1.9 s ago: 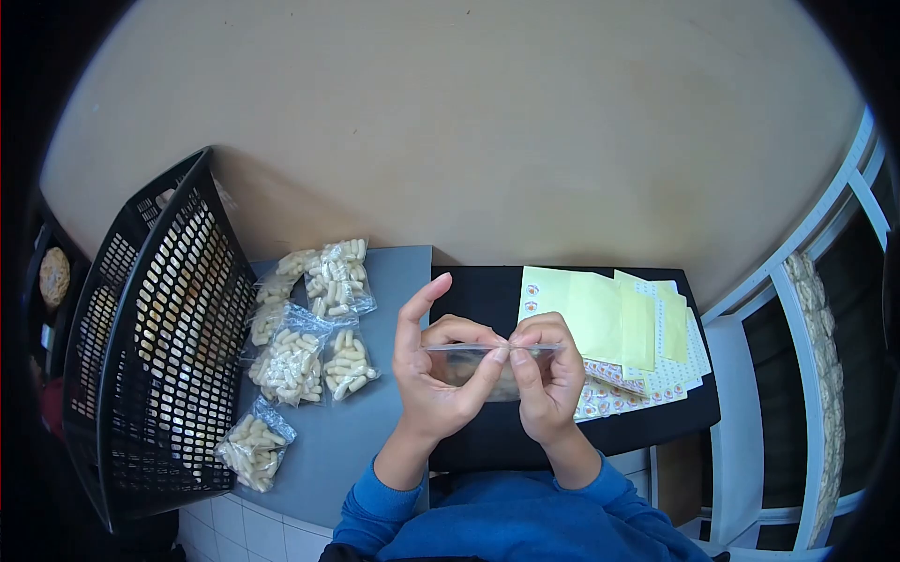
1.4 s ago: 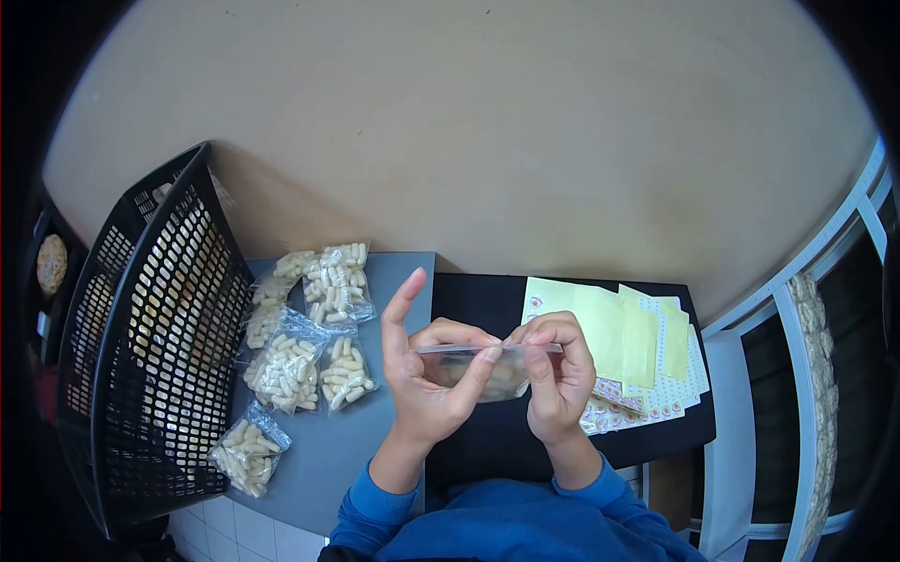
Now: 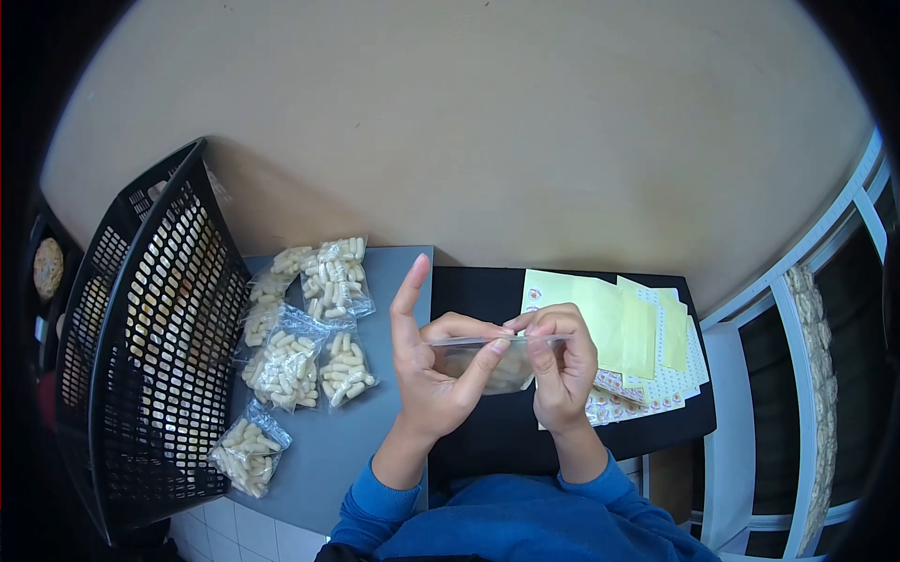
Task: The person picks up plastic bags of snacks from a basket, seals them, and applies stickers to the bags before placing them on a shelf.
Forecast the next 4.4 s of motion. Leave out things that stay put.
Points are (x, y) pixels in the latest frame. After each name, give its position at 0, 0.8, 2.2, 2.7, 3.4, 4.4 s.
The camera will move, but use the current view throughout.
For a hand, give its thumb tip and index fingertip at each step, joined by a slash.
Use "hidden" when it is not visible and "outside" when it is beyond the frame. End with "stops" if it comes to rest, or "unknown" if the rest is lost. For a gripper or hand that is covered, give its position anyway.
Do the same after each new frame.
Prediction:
clear zip bag of white snacks: (495, 365) (502, 348) (485, 415) (499, 403) stops
yellow sheet of round logo stickers: (572, 301) (572, 301) (572, 301) (572, 301) (550, 307) (578, 277)
left hand: (499, 339)/(418, 262) (473, 327)/(384, 246) (470, 395)/(477, 312) (488, 368)/(487, 343) (519, 304)/(525, 303) (538, 322)/(528, 317)
right hand: (531, 339)/(531, 333) (544, 345)/(549, 334) (514, 406)/(530, 406) (563, 365)/(571, 338) (550, 355)/(545, 353) (540, 322)/(552, 305)

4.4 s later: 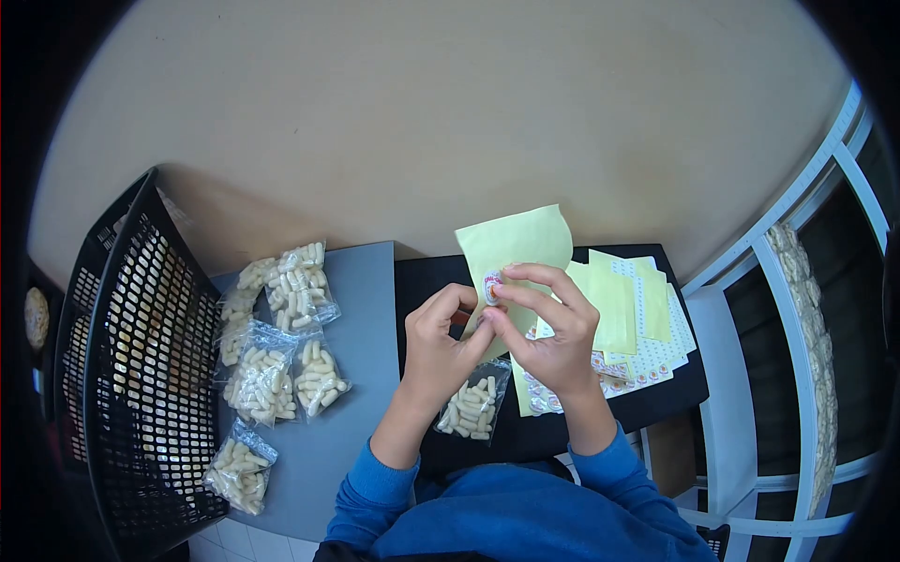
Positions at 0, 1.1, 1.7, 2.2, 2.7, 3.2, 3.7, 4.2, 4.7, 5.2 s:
clear zip bag of white snacks: (474, 405) (474, 405) (474, 405) (474, 405) (476, 391) (472, 287) (446, 289) (448, 306) (450, 322) (446, 281)
yellow sheet of round logo stickers: (515, 264) (484, 326) (457, 285) (478, 290) (431, 288) stops
round logo sticker: (494, 287) (515, 292) (556, 305) (505, 300) (502, 284) (507, 308) (487, 316) (489, 312) (517, 361) (545, 304)
left hand: (493, 312)/(481, 308) (490, 330)/(492, 301) (418, 274)/(419, 254) (463, 342)/(438, 328) (488, 395)/(470, 369) (461, 287)/(456, 259) (454, 299)/(453, 266) unknown
right hand: (492, 313)/(502, 294) (531, 284)/(534, 279) (555, 305)/(530, 297) (509, 297)/(519, 285) (508, 286)/(512, 275) (517, 314)/(522, 306) (495, 329)/(496, 324) (498, 327)/(496, 318) (542, 356)/(470, 310) (552, 336)/(538, 285)

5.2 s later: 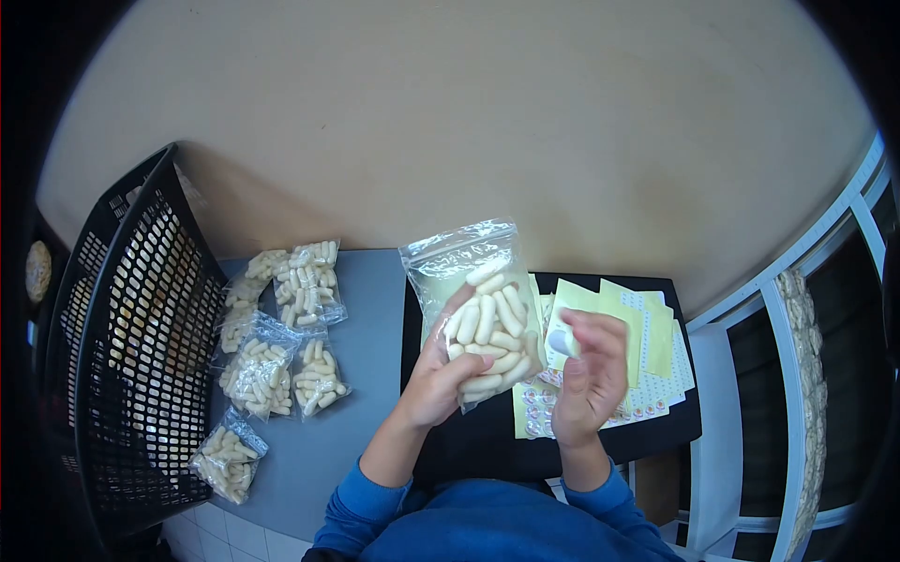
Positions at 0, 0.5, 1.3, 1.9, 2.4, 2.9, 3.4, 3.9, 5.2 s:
clear zip bag of white snacks: (477, 318) (489, 326) (489, 327) (519, 335) (518, 341) (521, 362) (447, 332) (487, 410) (525, 441)
round logo sticker: (562, 341) (512, 346) (504, 338) (516, 352) (517, 354) (519, 364) (446, 333) (485, 411) hidden
yellow sheet of small white labels: (599, 309) (599, 309) (599, 309) (599, 309) (599, 309) (599, 309) (599, 309) (629, 345) (640, 404)
left hand: (492, 356)/(483, 278) (489, 380)/(509, 306) (498, 345)/(500, 304) (524, 365)/(513, 310) (516, 367)/(508, 312) (512, 345)/(485, 299) (448, 327)/(418, 288) (492, 421)/(461, 365) (540, 363)/(558, 345)
right hand: (567, 374)/(557, 321) (532, 376)/(523, 359) (515, 368)/(514, 349) (520, 342)/(530, 319) (529, 347)/(536, 305) (530, 372)/(537, 314) (646, 388)/(656, 373) (605, 386)/(621, 350) (605, 426)/(597, 434)

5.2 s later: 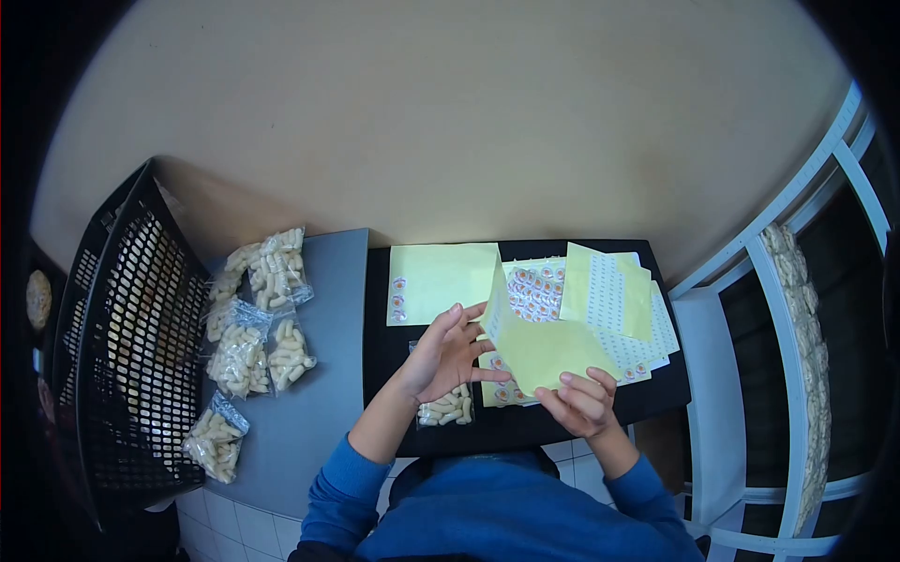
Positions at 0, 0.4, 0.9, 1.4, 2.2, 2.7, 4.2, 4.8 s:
clear zip bag of white snacks: (446, 399) (446, 399) (446, 399) (446, 399) (446, 399) (438, 376) (419, 314) (421, 309)
round logo sticker: hidden hidden hidden hidden (444, 384) (444, 384) hidden (450, 336)
yellow sheet of small white labels: (546, 344) (527, 300) (473, 255) (464, 258) (510, 266) (517, 277) stops
left hand: (467, 315)/(497, 301) (479, 328)/(483, 281) (475, 317)/(470, 290) (470, 318)/(470, 294) (428, 326)/(406, 294) (427, 355)/(414, 329) (434, 289)/(459, 280) (433, 284)/(447, 285)
right hand: (556, 385)/(545, 393) (566, 377)/(557, 376) (489, 304)/(495, 281) (487, 304)/(494, 289) (546, 297)/(596, 283) (524, 314)/(568, 275) (453, 283)/(464, 290) (464, 286)/(494, 261)

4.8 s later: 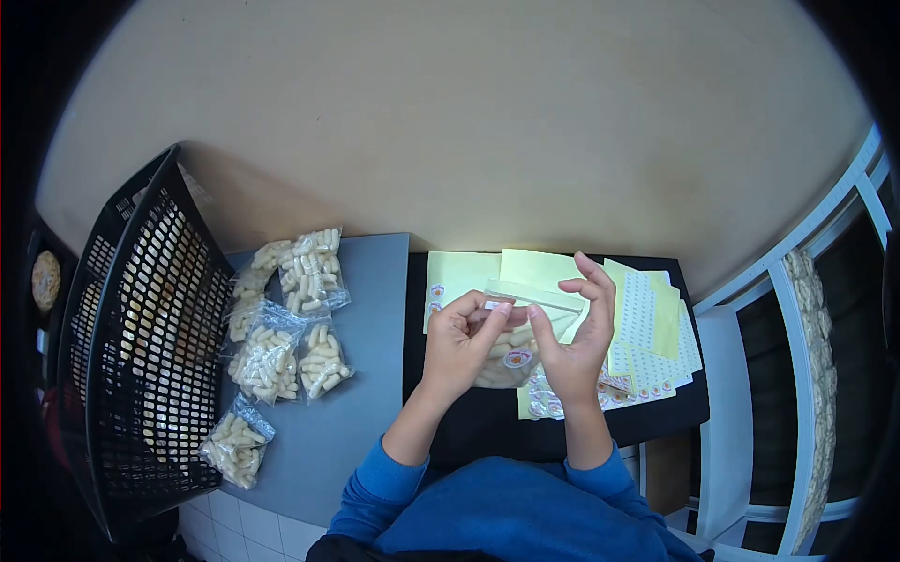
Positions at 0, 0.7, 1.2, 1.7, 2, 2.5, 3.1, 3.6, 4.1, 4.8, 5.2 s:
clear zip bag of white snacks: (515, 339) (519, 319) (539, 336) (646, 442) (717, 454) (815, 332) (805, 325) stops
round logo sticker: (517, 358) (522, 329) (536, 346) (645, 450) (722, 457) (821, 341) hidden hidden hidden hidden hidden
small white label: (494, 305) (487, 270) (514, 283) (666, 407) hidden hidden hidden hidden hidden hidden hidden
left hand: (500, 304)/(512, 305) (516, 321)/(505, 281) (525, 320)/(514, 291) (593, 427)/(596, 407) (616, 464)/(627, 438) (674, 424)/(676, 405) (671, 426)/(675, 406) (623, 525)/(638, 516) outside/(644, 545) outside outside
right hand: (534, 308)/(565, 286) (522, 331)/(563, 274) (548, 356)/(585, 301) (646, 468)/(660, 455) (719, 473)/(730, 469) (824, 346)/(829, 344) (818, 357)/(825, 353) (688, 523)/(689, 526) outside outside outside

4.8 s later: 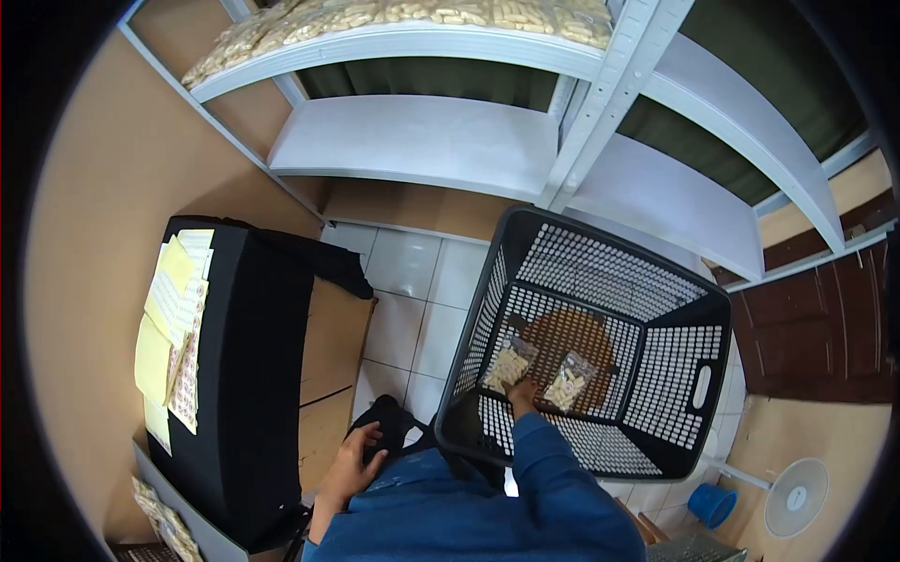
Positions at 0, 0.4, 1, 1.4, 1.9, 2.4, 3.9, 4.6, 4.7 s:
clear zip bag of white snacks: (509, 365) (538, 354) (542, 365) (533, 290) (220, 238) outside outside stops
clear zip bag of white snacks: (568, 382) (568, 382) (553, 367) (519, 313) (209, 274) (190, 183) (274, 26) stops
left hand: (384, 454)/(375, 425) (402, 454)/(396, 427) (393, 452)/(385, 426) (345, 403)/(338, 363) (191, 311)/(199, 293) (167, 217)/(177, 203) (188, 122)/(198, 110) (167, 170)/(172, 160) (152, 209)/(156, 200)
right hand: (502, 385)/(530, 378) (533, 370)/(544, 368) (542, 368)/(547, 372) (519, 326)/(527, 304) (211, 265)/(214, 233) outside (272, 16)/(293, 1) (276, 1)/outside (260, 1)/outside

